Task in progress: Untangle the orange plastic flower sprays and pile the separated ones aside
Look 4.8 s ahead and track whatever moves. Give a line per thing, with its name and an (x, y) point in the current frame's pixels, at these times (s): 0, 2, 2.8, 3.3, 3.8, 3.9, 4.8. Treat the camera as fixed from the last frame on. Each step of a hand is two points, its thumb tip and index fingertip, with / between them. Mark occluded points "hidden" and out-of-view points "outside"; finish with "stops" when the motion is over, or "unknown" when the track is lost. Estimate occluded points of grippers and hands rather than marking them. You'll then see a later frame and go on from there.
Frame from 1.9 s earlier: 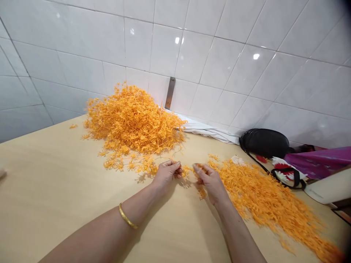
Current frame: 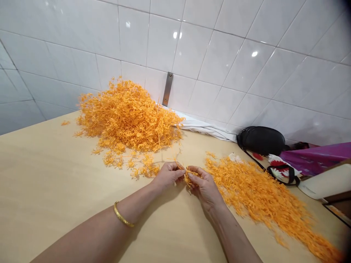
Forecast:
orange plastic flower spray: (148, 169) (144, 173) (142, 172) (143, 177) (144, 174) (149, 172) (176, 169)
small orange plastic flower sprig: (188, 178) (184, 178) (195, 172) hidden hidden hidden hidden
left hand: (188, 172)/(185, 175) (186, 165)/(181, 173) (184, 162)/(180, 169) (189, 169)/(185, 175) unknown
right hand: (187, 173)/(189, 170) (185, 172)/(186, 181) (194, 178)/(190, 171) (220, 168)/(223, 159) (177, 164)/(177, 172) (181, 163)/(182, 170) (183, 174)/(180, 167)

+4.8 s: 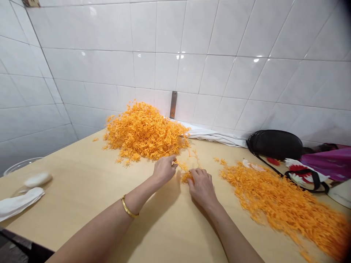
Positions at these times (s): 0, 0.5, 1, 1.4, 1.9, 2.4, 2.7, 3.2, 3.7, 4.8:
orange plastic flower spray: (184, 174) (181, 197) (180, 189) (176, 191) (180, 190) (181, 192) (181, 192) (179, 191) (180, 189) (191, 190)
left hand: (176, 165)/(176, 163) (189, 171)/(182, 173) (180, 166)/(177, 166) (182, 169)/(183, 168) (182, 170)/(182, 170) (182, 174)/(184, 174) (182, 172)/(183, 172) (183, 168)/(182, 171) (181, 165)/(178, 169) (190, 172)/(186, 177)
right hand: (191, 179)/(188, 173) (199, 180)/(190, 175) (197, 178)/(195, 174) (208, 179)/(199, 169) (201, 171)/(198, 178) (200, 167)/(196, 170) (201, 167)/(195, 168) (188, 177)/(185, 169) (188, 174)/(193, 187) (195, 173)/(192, 168)

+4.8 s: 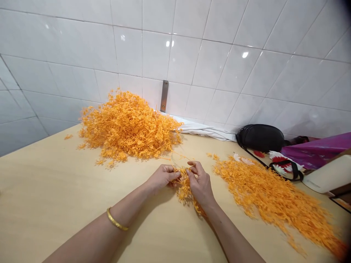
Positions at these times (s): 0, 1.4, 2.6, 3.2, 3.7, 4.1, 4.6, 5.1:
orange plastic flower spray: (186, 191) (190, 198) (185, 198) (191, 203) (188, 207) (187, 207) (184, 209) (184, 210)
left hand: (185, 173)/(180, 178) (179, 186)/(184, 186) (179, 176)/(177, 173) (195, 178)/(192, 177) (202, 179)/(199, 179) unknown
right hand: (190, 172)/(186, 166) (250, 160)/(245, 164) (195, 181)/(192, 179) (208, 166)/(202, 171) (206, 166)/(201, 172) (198, 172)/(196, 171) (234, 163)/(231, 170) (202, 175)/(198, 171)

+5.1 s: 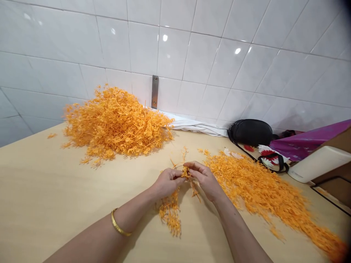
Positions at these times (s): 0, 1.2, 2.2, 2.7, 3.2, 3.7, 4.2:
left hand: (187, 179)/(180, 185) (192, 174)/(184, 182) (180, 164)/(184, 162) (178, 172)/(173, 173) (178, 177)/(175, 176) (175, 169)/(175, 171) (183, 174)/(179, 176)
right hand: (189, 169)/(185, 166) (199, 159)/(201, 161) (230, 168)/(231, 161) (228, 163)/(231, 160) (231, 163)/(230, 160) (207, 162)/(204, 163) (192, 166)/(187, 163)

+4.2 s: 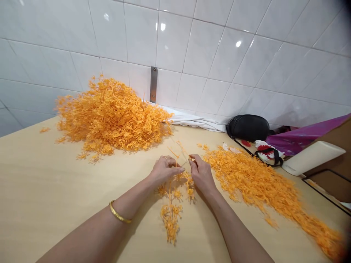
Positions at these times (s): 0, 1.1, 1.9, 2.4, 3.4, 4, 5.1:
orange plastic flower spray: (173, 199) (171, 189) (177, 183) (170, 193) (169, 196) (168, 200) (166, 200)
left hand: (184, 169)/(180, 171) (176, 155)/(172, 161) (170, 163)/(171, 161) (172, 167)/(171, 162) (175, 166)/(170, 161) (172, 169)/(170, 168) (173, 172)/(174, 177)
right hand: (192, 161)/(187, 158) (185, 170)/(181, 162) (187, 165)/(184, 163) (175, 175)/(177, 177) (184, 168)/(182, 170) (183, 178)/(183, 178) unknown

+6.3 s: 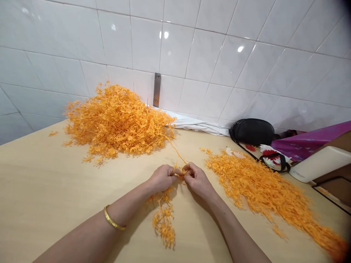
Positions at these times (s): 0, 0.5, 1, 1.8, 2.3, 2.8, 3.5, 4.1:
left hand: (177, 178)/(183, 177) (179, 177)/(185, 176) (179, 178)/(176, 181) (180, 176)/(177, 182) (178, 168)/(175, 174) (178, 165)/(177, 171) (179, 173)/(176, 178) (184, 175)/(181, 181)
right hand: (188, 177)/(183, 175) (188, 176)/(182, 174) (184, 175)/(186, 175) (194, 161)/(197, 168) (218, 166)/(215, 162) (186, 165)/(183, 171) (191, 168)/(192, 168) (204, 164)/(199, 163)

